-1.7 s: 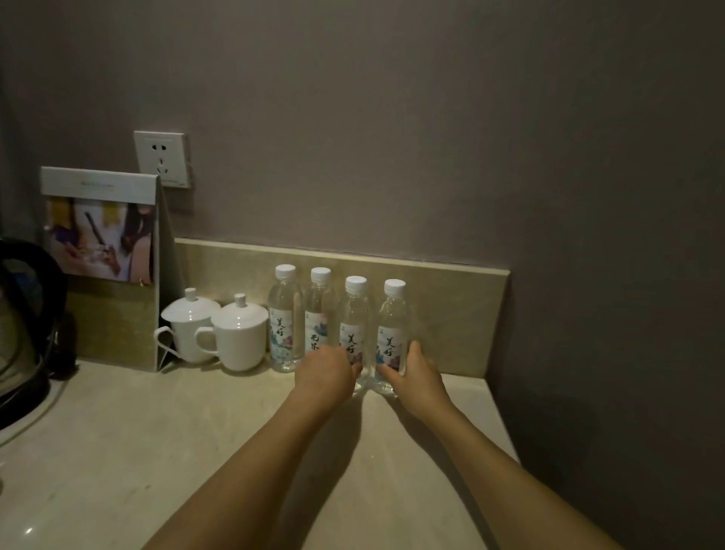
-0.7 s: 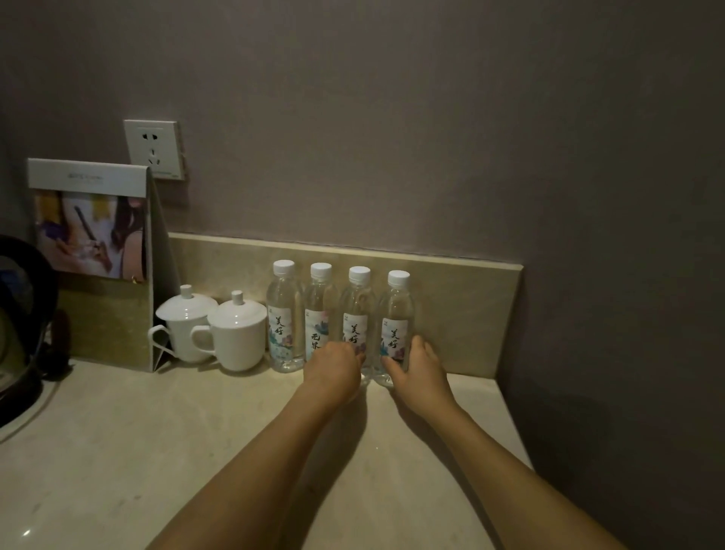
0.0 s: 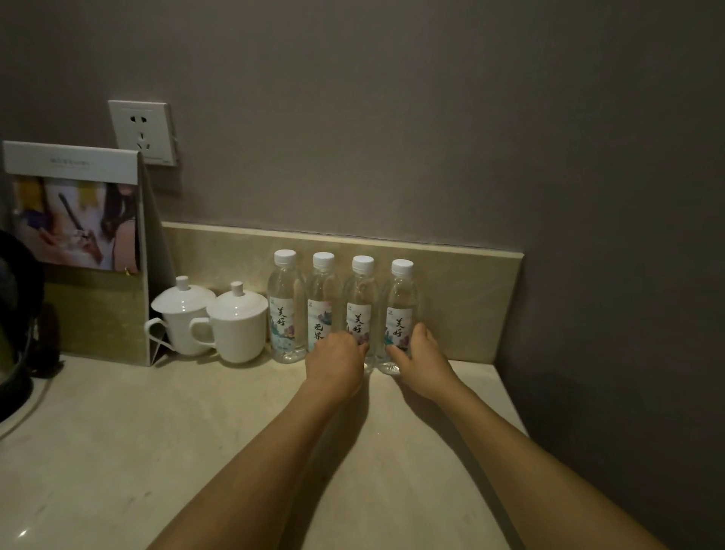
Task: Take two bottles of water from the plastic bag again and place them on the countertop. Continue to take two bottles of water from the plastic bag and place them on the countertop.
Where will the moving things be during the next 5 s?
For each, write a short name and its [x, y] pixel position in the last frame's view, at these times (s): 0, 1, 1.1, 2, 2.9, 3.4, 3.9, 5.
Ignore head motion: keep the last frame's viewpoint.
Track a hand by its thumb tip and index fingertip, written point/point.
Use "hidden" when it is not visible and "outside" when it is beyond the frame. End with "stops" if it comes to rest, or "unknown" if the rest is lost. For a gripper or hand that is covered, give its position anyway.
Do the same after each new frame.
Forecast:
left hand: [365, 340]/[352, 346] [369, 346]/[361, 359] [373, 340]/[366, 359] outside outside outside outside outside
right hand: [390, 344]/[406, 337] [387, 354]/[417, 335] [398, 349]/[427, 328] outside outside outside outside outside

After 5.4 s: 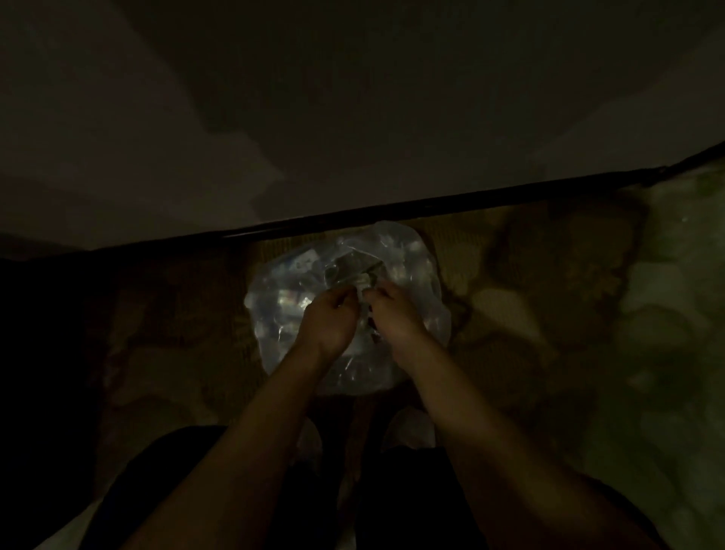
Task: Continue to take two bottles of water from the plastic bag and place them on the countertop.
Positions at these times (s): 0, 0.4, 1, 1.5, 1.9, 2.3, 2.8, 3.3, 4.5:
clear water bottle with white cap: hidden hidden hidden hidden hidden [329, 303] [234, 288] hidden hidden
left hand: [360, 291]/[364, 287] [364, 269]/[370, 264] [367, 278]/[342, 257] [352, 282]/[338, 273] [373, 276]/[361, 285] [344, 297]/[336, 326] [265, 306]/[297, 334] unknown
right hand: [365, 290]/[357, 282] [365, 270]/[363, 273] [383, 292]/[383, 293] [378, 304]/[395, 300] [373, 286]/[366, 296] [353, 302]/[351, 313] [324, 302]/[332, 314] unknown

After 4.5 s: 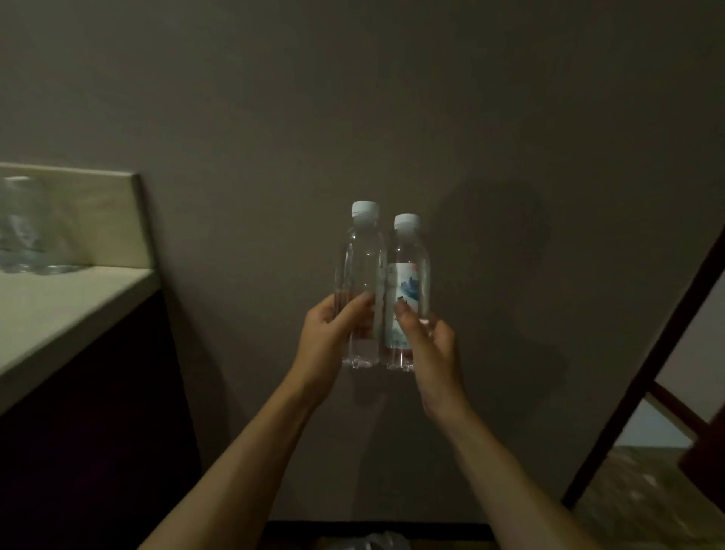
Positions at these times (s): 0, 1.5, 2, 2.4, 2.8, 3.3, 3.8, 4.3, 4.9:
clear water bottle with white cap: [362, 286] outside outside [7, 238] [17, 239] [26, 239] [42, 233] [55, 231] [63, 229]
clear water bottle with white cap: [406, 293] outside [50, 257] [63, 243] [62, 241] [69, 240] [86, 235] [91, 232] [96, 229]
left hand: [374, 296]/[375, 304] outside [3, 267]/[10, 244] [32, 255]/[33, 238] [37, 255]/[40, 243] [45, 266]/[33, 261] [59, 257]/[46, 265] [67, 254]/[56, 264] [74, 251]/[64, 260]
right hand: [397, 307]/[393, 304] outside [25, 281]/[57, 257] [49, 266]/[76, 247] [42, 263]/[83, 249] [60, 272]/[86, 263] [73, 263]/[107, 255] [81, 259]/[115, 254] [87, 256]/[122, 250]

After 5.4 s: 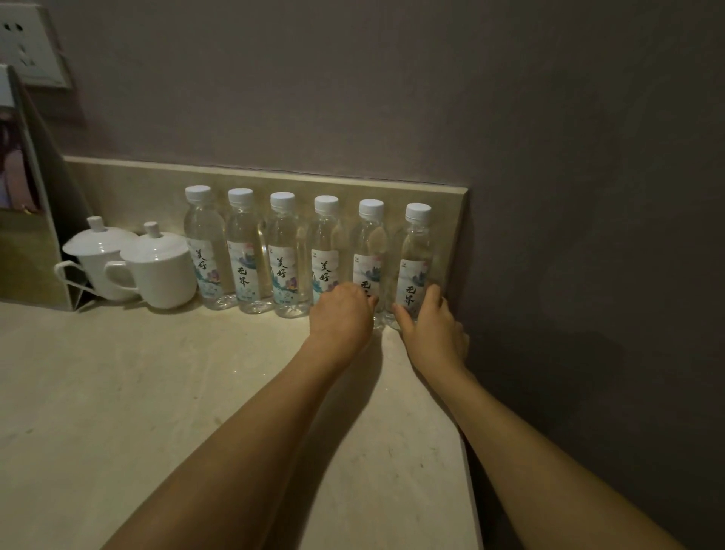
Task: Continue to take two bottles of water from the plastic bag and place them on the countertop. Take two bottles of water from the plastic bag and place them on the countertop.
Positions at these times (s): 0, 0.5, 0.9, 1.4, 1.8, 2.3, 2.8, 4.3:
left hand: [373, 292]/[352, 298] [374, 293]/[352, 298] [374, 292]/[353, 297] [374, 292]/[353, 297] [375, 292]/[353, 304] [379, 299]/[358, 319] [476, 324]/[452, 335] outside
right hand: [396, 303]/[425, 294] [397, 303]/[426, 294] [396, 303]/[425, 295] [396, 301]/[425, 290] [397, 301]/[425, 290] [392, 311]/[428, 295] [506, 324]/[511, 321] outside

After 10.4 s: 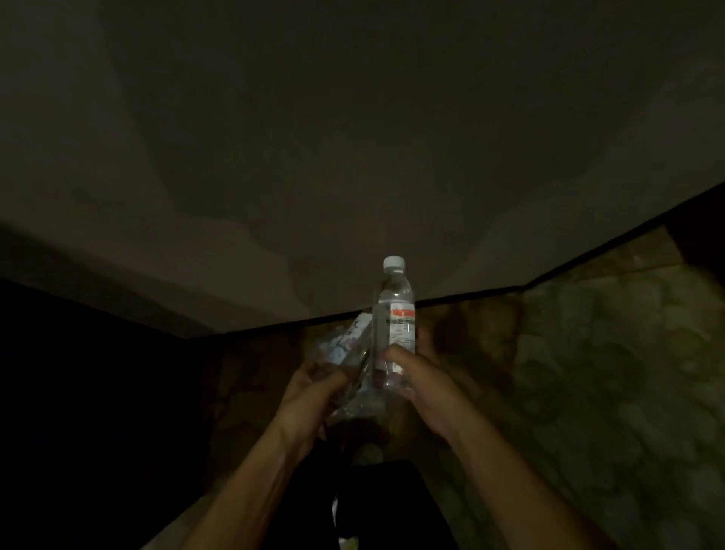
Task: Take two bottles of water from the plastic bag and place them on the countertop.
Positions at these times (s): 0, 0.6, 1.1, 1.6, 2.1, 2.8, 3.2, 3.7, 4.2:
clear water bottle with white cap: [344, 356] [322, 247] hidden hidden hidden hidden hidden hidden hidden
clear water bottle with white cap: [394, 324] [412, 235] hidden hidden hidden hidden hidden hidden hidden
left hand: [357, 378]/[347, 368] [379, 343]/[324, 269] unknown
right hand: [377, 352]/[391, 327] [375, 289]/[411, 229] unknown

